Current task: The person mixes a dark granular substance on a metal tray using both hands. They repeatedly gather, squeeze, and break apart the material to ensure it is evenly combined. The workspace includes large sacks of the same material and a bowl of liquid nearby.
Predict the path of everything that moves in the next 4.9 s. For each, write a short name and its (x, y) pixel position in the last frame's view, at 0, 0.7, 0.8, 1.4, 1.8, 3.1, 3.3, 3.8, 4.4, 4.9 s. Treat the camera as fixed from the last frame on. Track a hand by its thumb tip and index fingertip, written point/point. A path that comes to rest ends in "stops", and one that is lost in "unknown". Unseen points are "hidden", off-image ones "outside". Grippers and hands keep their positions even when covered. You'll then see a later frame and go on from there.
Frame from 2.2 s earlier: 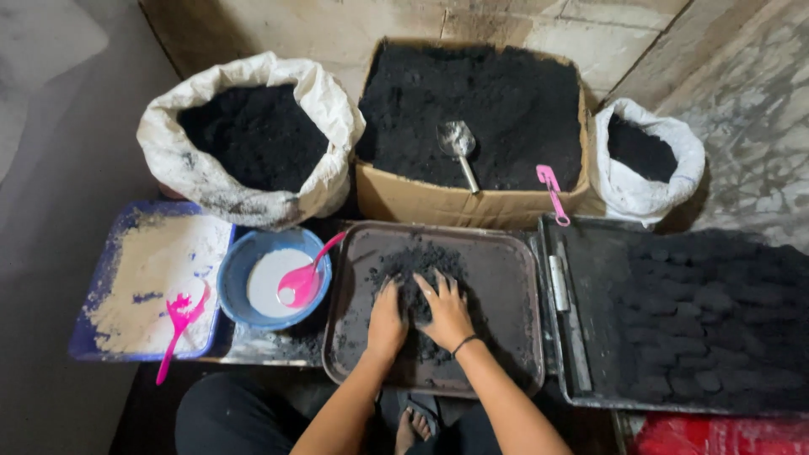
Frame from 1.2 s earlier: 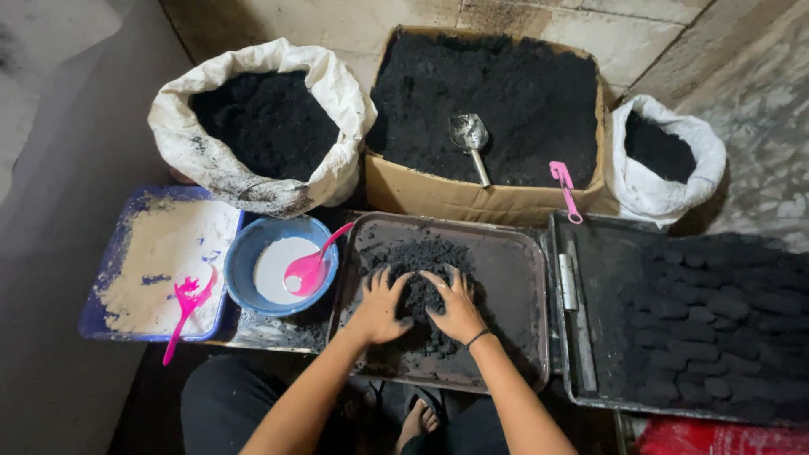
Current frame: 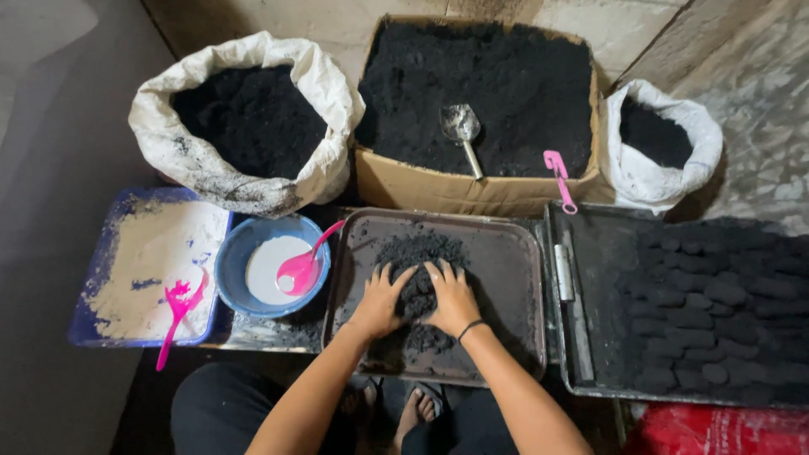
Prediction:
left hand: (407, 321)/(414, 266) (394, 304)/(405, 262) (393, 301)/(402, 261) (391, 293)/(395, 255) (399, 330)/(389, 263) (394, 325)/(393, 284) (386, 299)/(388, 288) (389, 314)/(389, 280) (399, 339)/(387, 262) (409, 329)/(388, 262)
right hand: (422, 323)/(428, 264) (435, 307)/(430, 268) (436, 302)/(430, 268) (436, 289)/(439, 254) (443, 310)/(454, 268) (452, 308)/(444, 276) (448, 303)/(445, 282) (445, 304)/(448, 269) (426, 325)/(461, 258) (434, 314)/(454, 269)

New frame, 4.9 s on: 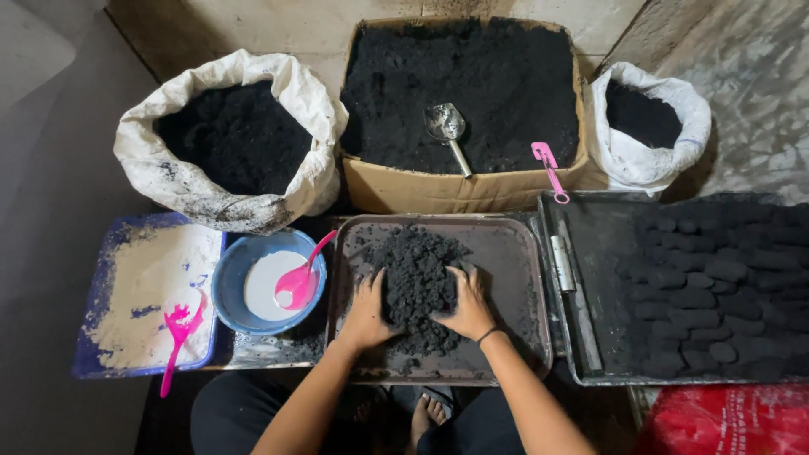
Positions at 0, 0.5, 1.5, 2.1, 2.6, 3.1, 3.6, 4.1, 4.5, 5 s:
left hand: (408, 334)/(381, 269) (403, 259)/(376, 238) (367, 275)/(371, 270) (401, 336)/(395, 271) (407, 309)/(398, 267) (393, 292)/(396, 273) (390, 293)/(390, 265) (380, 291)/(378, 266) (381, 292)/(374, 271) (383, 272)/(380, 270)
right hand: (433, 317)/(449, 269) (414, 287)/(429, 257) (430, 271)/(441, 273) (453, 310)/(451, 267) (446, 295)/(441, 271) (447, 284)/(449, 268) (447, 285)/(448, 263) (450, 288)/(451, 268) (454, 286)/(450, 268) (453, 282)/(448, 264)

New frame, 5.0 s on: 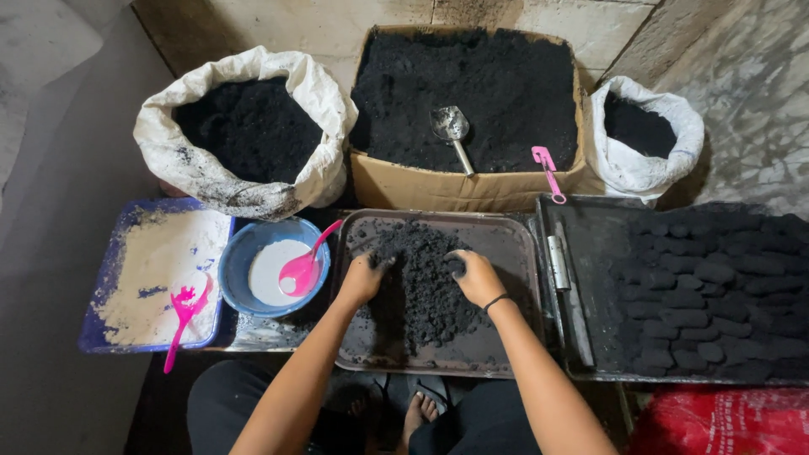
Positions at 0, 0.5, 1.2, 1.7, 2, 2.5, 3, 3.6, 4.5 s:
left hand: (388, 259)/(385, 257) (384, 260)/(373, 248) (388, 265)/(386, 252) (385, 293)/(372, 261) (368, 301)/(371, 285) (402, 285)/(389, 265) (425, 273)/(418, 256) (404, 329)/(373, 266) (387, 354)/(390, 280)
right hand: (454, 271)/(450, 254) (463, 275)/(463, 258) (455, 265)/(454, 256) (437, 269)/(441, 245) (420, 283)/(404, 268) (426, 265)/(426, 249) (427, 260)/(425, 253) (429, 265)/(426, 253) (428, 258)/(426, 249)

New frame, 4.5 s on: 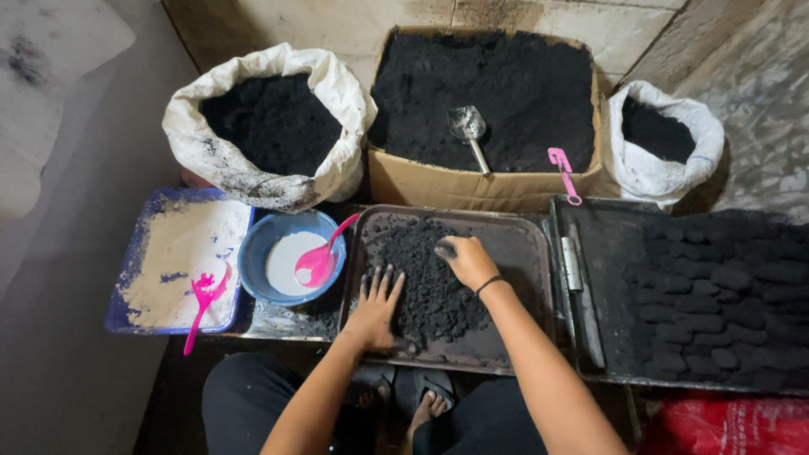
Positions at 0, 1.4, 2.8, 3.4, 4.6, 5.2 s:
left hand: (400, 345)/(405, 274) (421, 309)/(407, 272) (431, 304)/(440, 293) (412, 270)/(408, 265) (414, 330)/(392, 266) (414, 319)/(395, 270)
right hand: (443, 253)/(441, 244) (451, 261)/(450, 253) (456, 268)/(461, 254) (451, 263)/(456, 250) (464, 267)/(462, 253) (463, 263)/(463, 251)

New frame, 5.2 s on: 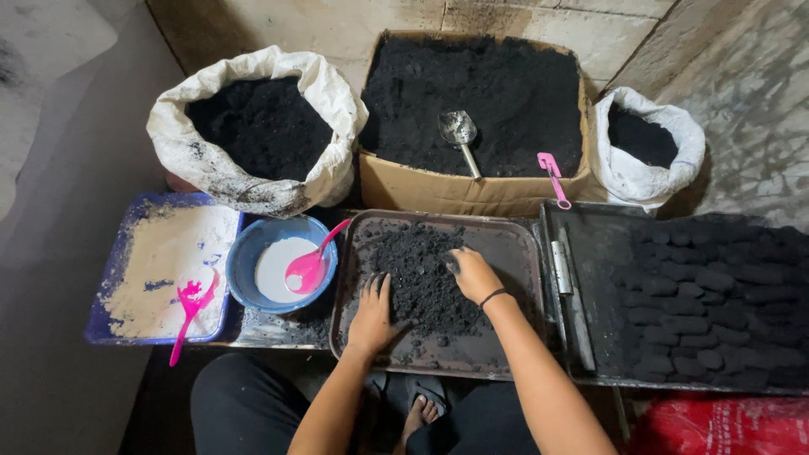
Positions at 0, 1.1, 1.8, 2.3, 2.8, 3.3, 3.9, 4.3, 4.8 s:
left hand: (406, 325)/(386, 275) (401, 324)/(385, 276) (394, 323)/(385, 280) (386, 315)/(385, 295) (403, 317)/(386, 283) (418, 317)/(391, 263) (402, 338)/(378, 268) (415, 325)/(389, 263) (422, 316)/(393, 263)
right hand: (455, 268)/(454, 256) (445, 267)/(451, 255) (443, 260)/(444, 247) (463, 246)/(470, 241) (445, 234)/(452, 234) (422, 299)/(438, 254) (438, 335)/(469, 268) (429, 325)/(457, 260) (427, 314)/(450, 262)

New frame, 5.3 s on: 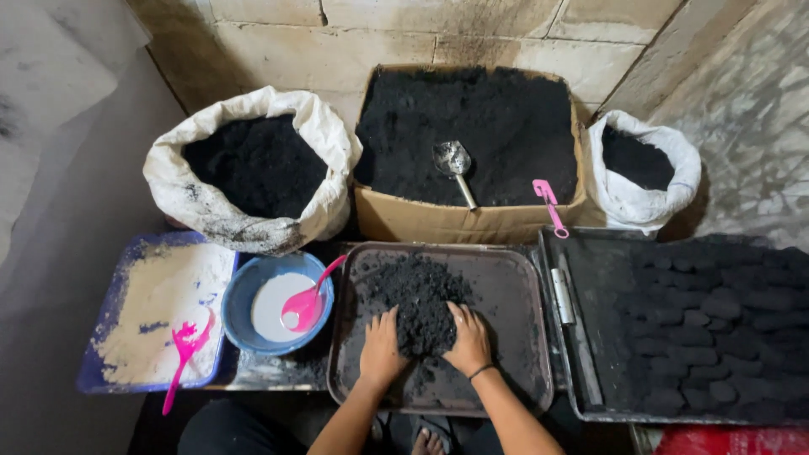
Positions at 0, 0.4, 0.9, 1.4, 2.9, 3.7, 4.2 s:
left hand: (415, 351)/(395, 306) (399, 348)/(392, 307) (386, 320)/(388, 296) (429, 323)/(413, 290) (415, 338)/(406, 309) (398, 381)/(370, 309) (431, 345)/(392, 277)
right hand: (446, 351)/(449, 302) (446, 336)/(450, 304) (452, 331)/(452, 292) (457, 310)/(449, 287) (435, 302)/(447, 280) (457, 315)/(484, 289) (434, 283)/(448, 259)

